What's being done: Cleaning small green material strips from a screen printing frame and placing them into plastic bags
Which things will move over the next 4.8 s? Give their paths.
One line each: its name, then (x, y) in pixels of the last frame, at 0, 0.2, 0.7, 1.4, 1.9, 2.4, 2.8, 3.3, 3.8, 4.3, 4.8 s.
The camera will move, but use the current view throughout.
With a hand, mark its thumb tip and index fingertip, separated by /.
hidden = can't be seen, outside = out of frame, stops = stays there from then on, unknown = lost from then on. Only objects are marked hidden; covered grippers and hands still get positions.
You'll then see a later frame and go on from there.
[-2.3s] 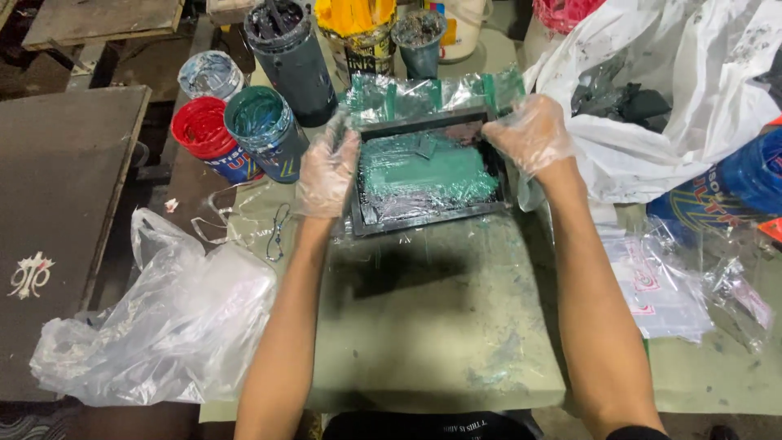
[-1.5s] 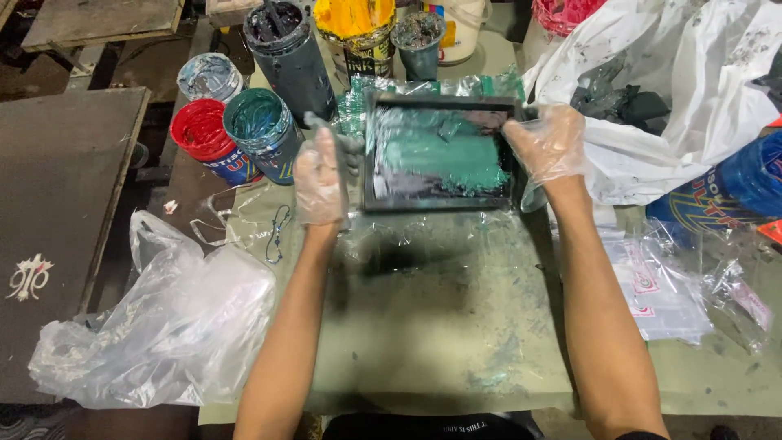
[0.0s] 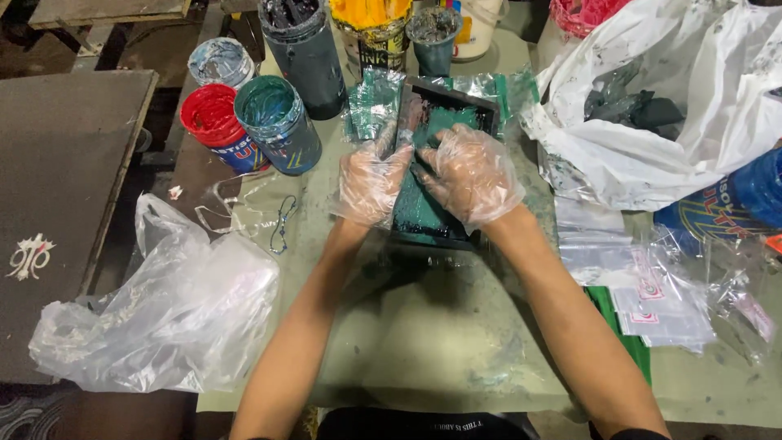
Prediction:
black screen printing frame with green ink: (442, 165) (442, 164) (431, 156) (453, 150) (479, 132) (506, 159) (502, 218) (497, 229) stops
small ink-covered squeegee card: (428, 150) (430, 144) (506, 91) (483, 89) (505, 104) (559, 109) (547, 178) (541, 192) (536, 192) (532, 199) (513, 191)
left hand: (407, 147)/(392, 130) (408, 142)/(390, 129) (390, 139)/(372, 103) (405, 139)/(386, 102) (394, 134)/(412, 84) (399, 188)/(432, 182) (453, 214)/(444, 209) (444, 242)/(435, 241) (454, 238)/(440, 238) (469, 226)/(430, 238) (484, 182)/(470, 155)
right hand: (427, 180)/(430, 165) (428, 178)/(435, 161) (496, 98)/(503, 82) (479, 92)/(483, 77) (547, 68)/(509, 75) (538, 110)/(540, 103) (533, 185)/(535, 177) (529, 196)/(530, 187) (526, 198)/(528, 191) (521, 204)/(524, 193) (531, 177)/(511, 181)

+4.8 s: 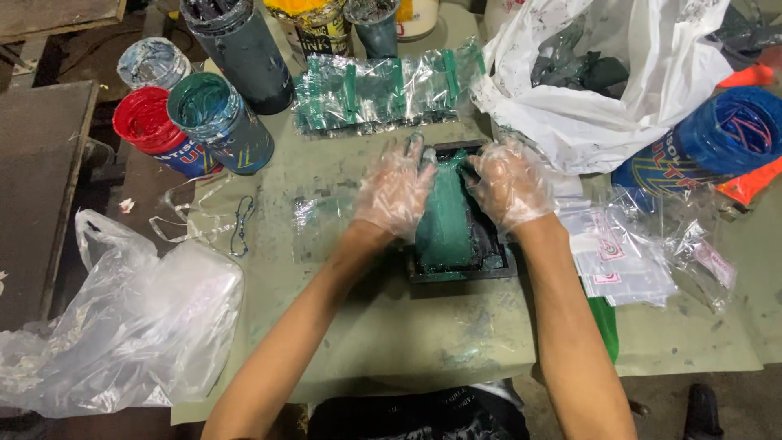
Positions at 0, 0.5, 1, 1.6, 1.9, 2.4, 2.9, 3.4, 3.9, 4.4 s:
small ink-covered squeegee card: (472, 169) (462, 168) (454, 173) (455, 215) (461, 232) (445, 167) (457, 219) (457, 207) (446, 175) (466, 246)
left hand: (436, 161)/(422, 136) (435, 174)/(424, 145) (433, 174)/(423, 148) (434, 173)/(424, 145) (431, 180)/(427, 151) (428, 174)/(423, 147) (419, 183)/(428, 164) (416, 192)/(426, 164) (413, 198)/(427, 168) (421, 185)/(429, 160)
right hand: (487, 153)/(469, 158) (474, 187)/(470, 175) (448, 187)/(458, 177) (458, 227)/(460, 216) (472, 245)/(468, 236) (453, 172)/(456, 175) (477, 238)/(477, 231) (469, 222)/(467, 208) (455, 190)/(451, 176) (478, 245)/(472, 239)

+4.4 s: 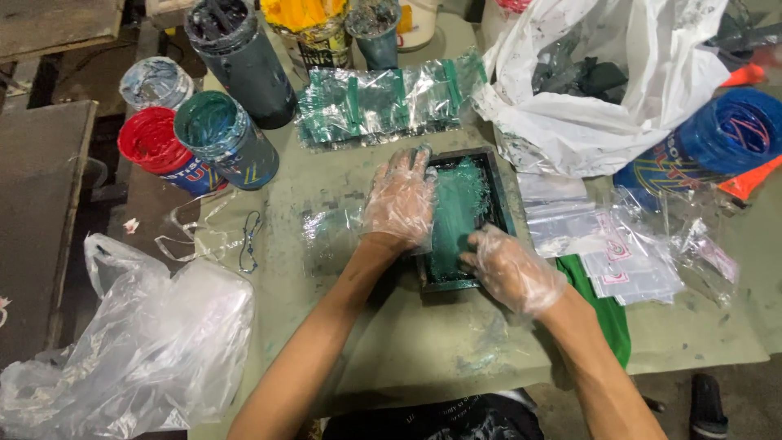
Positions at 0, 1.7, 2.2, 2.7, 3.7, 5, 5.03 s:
black screen printing frame with green ink: (464, 219) (468, 219) (462, 217) (545, 197) (404, 175) stops
small ink-covered squeegee card: (469, 251) (489, 178) (479, 182) (553, 150) (421, 135) (428, 150) (428, 149)
left hand: (425, 193)/(432, 169) (446, 198)/(426, 180) (379, 240)/(381, 192) (380, 227)/(390, 189) (345, 140)/(327, 131) (363, 170)/(356, 169) (366, 168)/(354, 167)
right hand: (482, 250)/(475, 243) (516, 165)/(505, 153) (488, 204)/(504, 202) (582, 163)/(623, 188) (441, 152)/(450, 140) (429, 154)/(431, 143) (428, 153)/(431, 142)

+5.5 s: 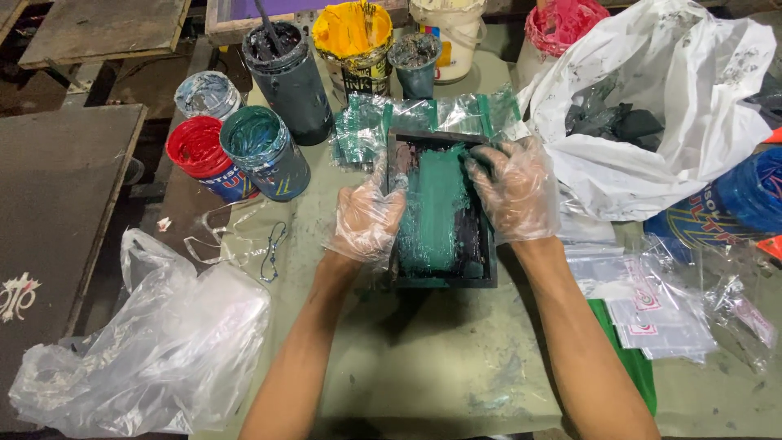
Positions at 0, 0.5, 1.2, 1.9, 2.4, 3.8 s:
black screen printing frame with green ink: (441, 208) (443, 207) (444, 210) (408, 178) (426, 221) (429, 244)
small ink-covered squeegee card: (474, 160) (472, 161) (466, 165) (544, 122) (514, 144) (470, 165)
left hand: (405, 194)/(395, 181) (390, 196)/(404, 189) (405, 201)/(405, 194) (352, 154)/(347, 159) (379, 195)/(366, 200) (390, 238)/(374, 250)
right hand: (468, 163)/(475, 155) (499, 158)/(508, 132) (462, 174)/(465, 166) (529, 125)/(526, 128) (499, 139)/(501, 132) (461, 168)/(463, 167)

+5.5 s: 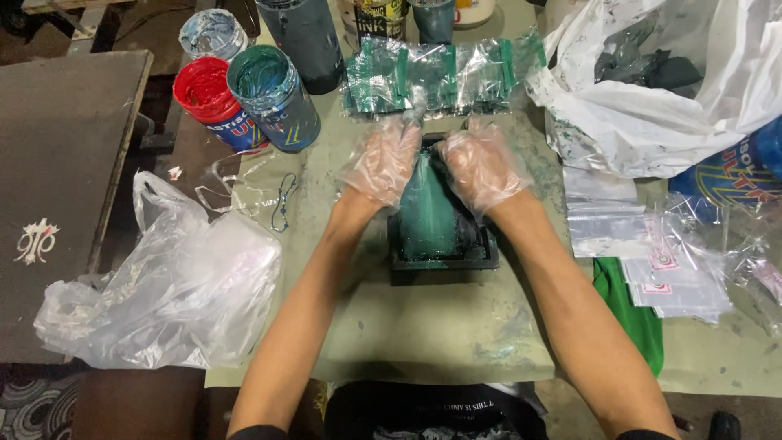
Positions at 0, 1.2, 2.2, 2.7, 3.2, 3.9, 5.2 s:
small ink-covered squeegee card: (439, 152) (439, 153) (441, 221) (437, 216) (434, 211) (432, 154) (435, 151)
left hand: (414, 120)/(409, 130) (432, 121)/(427, 115) (419, 152)/(417, 161) (438, 141)/(430, 134) (430, 155)/(427, 142) (433, 145)/(424, 138) (423, 144)/(417, 139)
right hand: (465, 129)/(444, 139) (463, 179)/(458, 170) (453, 236)/(438, 229) (435, 175)/(444, 168) (451, 224)/(449, 221) (441, 175)/(443, 173) (432, 162)/(441, 155)

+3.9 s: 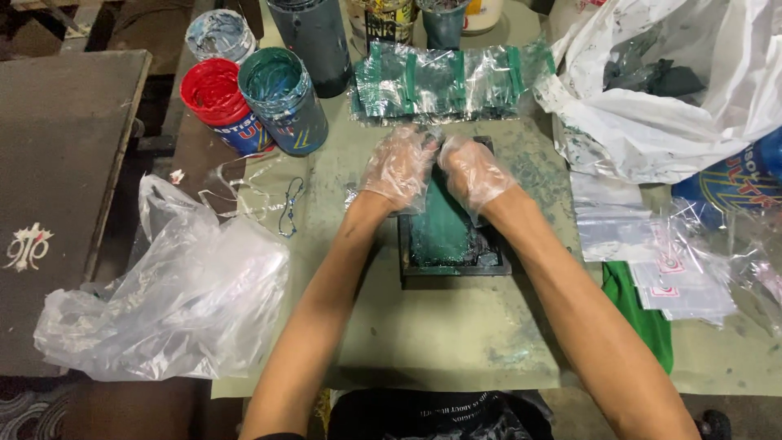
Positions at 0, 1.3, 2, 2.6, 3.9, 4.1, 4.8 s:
black screen printing frame with green ink: (452, 207) (453, 204) (449, 207) (452, 209) (452, 207) (450, 205) (464, 192)
small ink-covered squeegee card: (440, 156) (442, 153) (451, 238) (443, 151) (470, 152) (441, 161) (454, 150)
left hand: (446, 147)/(434, 141) (432, 147)/(425, 141) (442, 140)/(426, 135) (444, 138)/(432, 134) (394, 121)/(385, 132) (385, 147)/(374, 149) (387, 199)/(383, 161)
right hand: (449, 178)/(451, 176) (440, 165)/(449, 158) (473, 240)/(480, 235) (452, 170)/(458, 168) (482, 153)/(475, 135) (489, 140)/(492, 135) (498, 139)/(516, 146)

